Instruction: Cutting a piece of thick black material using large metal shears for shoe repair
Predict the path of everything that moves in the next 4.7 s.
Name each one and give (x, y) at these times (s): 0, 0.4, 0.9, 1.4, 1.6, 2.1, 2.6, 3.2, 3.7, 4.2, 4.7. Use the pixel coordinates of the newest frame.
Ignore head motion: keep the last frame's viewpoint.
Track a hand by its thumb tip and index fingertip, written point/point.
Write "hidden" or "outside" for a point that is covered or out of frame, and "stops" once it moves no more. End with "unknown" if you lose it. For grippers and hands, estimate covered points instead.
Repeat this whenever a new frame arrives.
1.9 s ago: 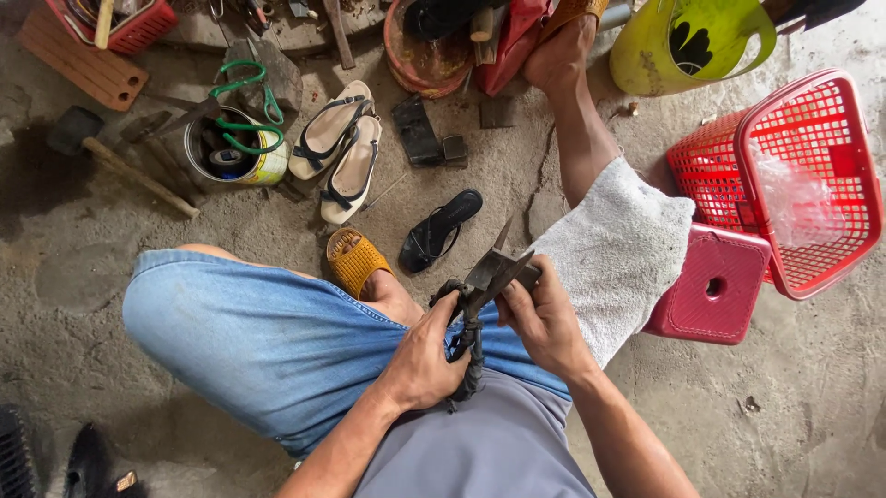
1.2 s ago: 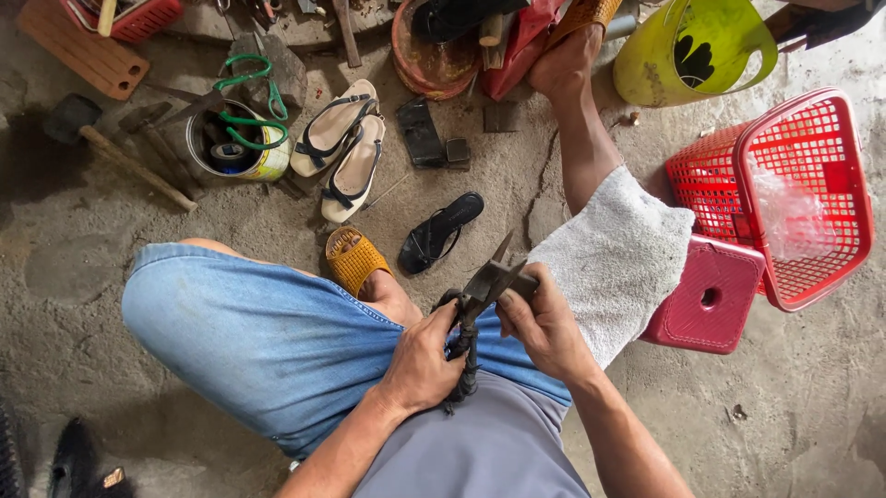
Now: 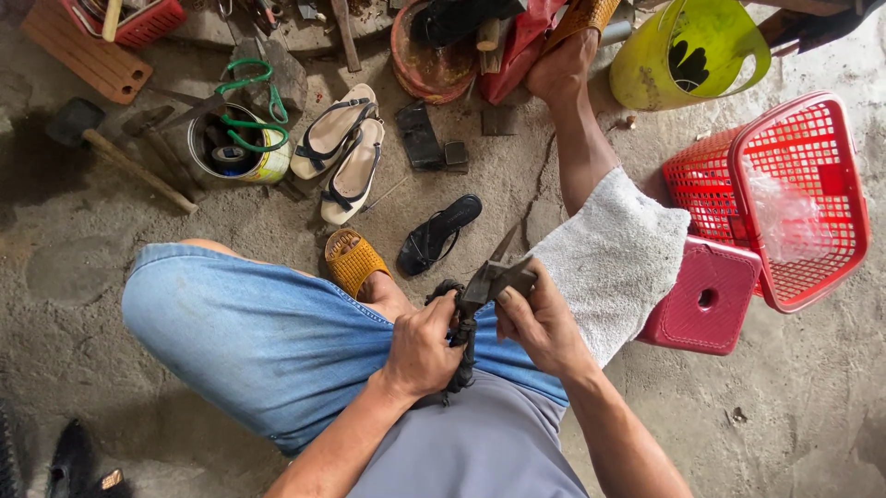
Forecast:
large metal shears with wrapped handles: (469, 302) (460, 295) (466, 344) (444, 332) (431, 316) (324, 264) (299, 212) (325, 209) (390, 241) (403, 281) (460, 284)
piece of thick black rubber: (505, 278) (480, 269) (498, 335) (455, 327) (431, 312) (345, 217) (298, 168) (336, 167) (405, 207) (415, 256) (487, 261)
black strappy sandal: (439, 235) (439, 235) (439, 235) (439, 235) (439, 235) (439, 235) (438, 243) (463, 152) (458, 145) stops
left hand: (478, 329)/(462, 294) (469, 342)/(457, 298) (459, 381)/(451, 334) (437, 366)/(430, 339) (426, 358)/(419, 313) (338, 296)/(316, 252) (325, 239)/(313, 204) (346, 243)/(334, 214) (390, 290)/(380, 243) (409, 339)/(402, 293) (453, 338)/(439, 282)
right hand: (506, 293)/(502, 288) (484, 281)/(482, 275) (503, 349)/(501, 338) (459, 339)/(456, 332) (436, 323)/(432, 314) (448, 170)/(456, 161) (457, 234)/(455, 211) (484, 159)/(493, 142) (406, 209)/(398, 193) (417, 265)/(418, 257) (499, 263)/(486, 252)

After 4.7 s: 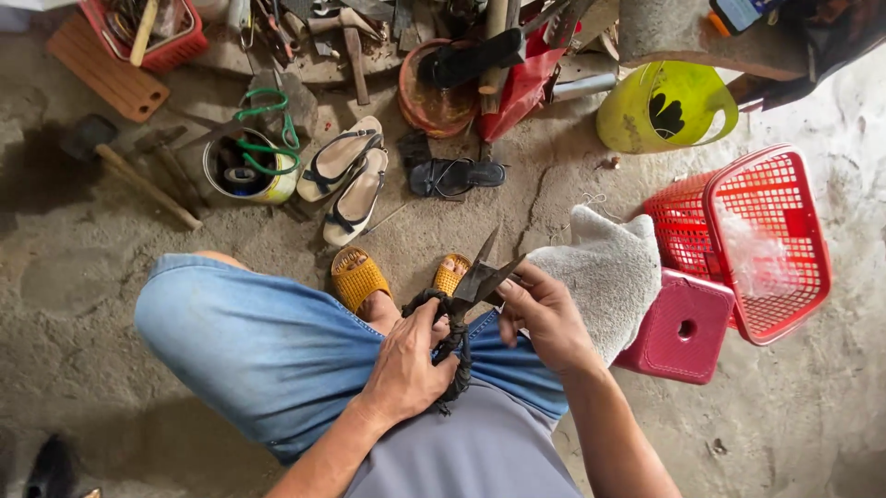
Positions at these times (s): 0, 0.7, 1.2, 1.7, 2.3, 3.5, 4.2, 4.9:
left hand: (450, 356)/(439, 302) (452, 352)/(445, 310) (457, 346)/(450, 313) (470, 345)/(448, 293) (469, 346)/(454, 314) (457, 344)/(448, 301) (456, 339)/(443, 313) (459, 337)/(441, 303)
right hand: (498, 285)/(485, 275) (495, 281)/(472, 271) (506, 281)/(490, 281) (506, 279)/(493, 276) (506, 279)/(492, 270) (488, 273)/(479, 263) (479, 277)/(469, 268) (478, 274)/(466, 266)

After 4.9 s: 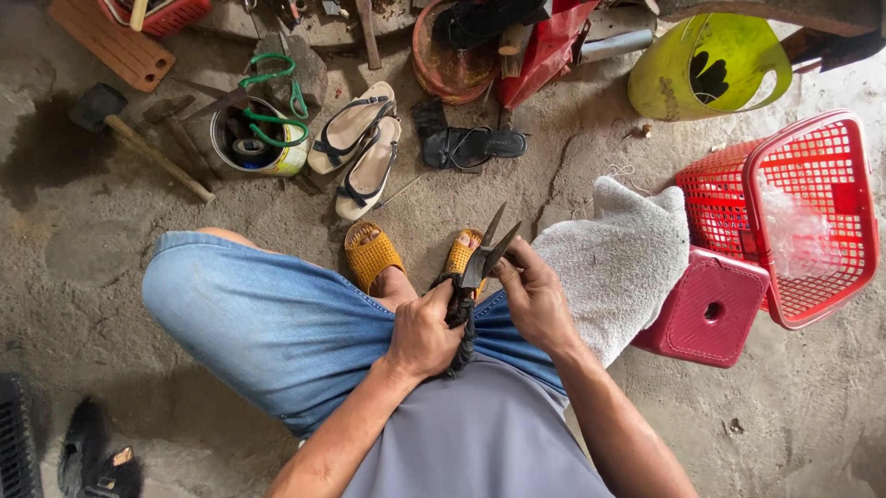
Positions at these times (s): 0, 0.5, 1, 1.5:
large metal shears with wrapped handles: (468, 284) (465, 278) (466, 273) (460, 254)
piece of thick black rubber: (490, 261) (493, 259) (488, 255) (478, 231)
left hand: (473, 316)/(455, 281) (474, 305)/(450, 266) (467, 304)/(452, 258) (465, 282)/(457, 267)
right hand: (493, 254)/(481, 245) (492, 259)/(481, 250) (496, 254)/(486, 245) (489, 230)/(486, 228)

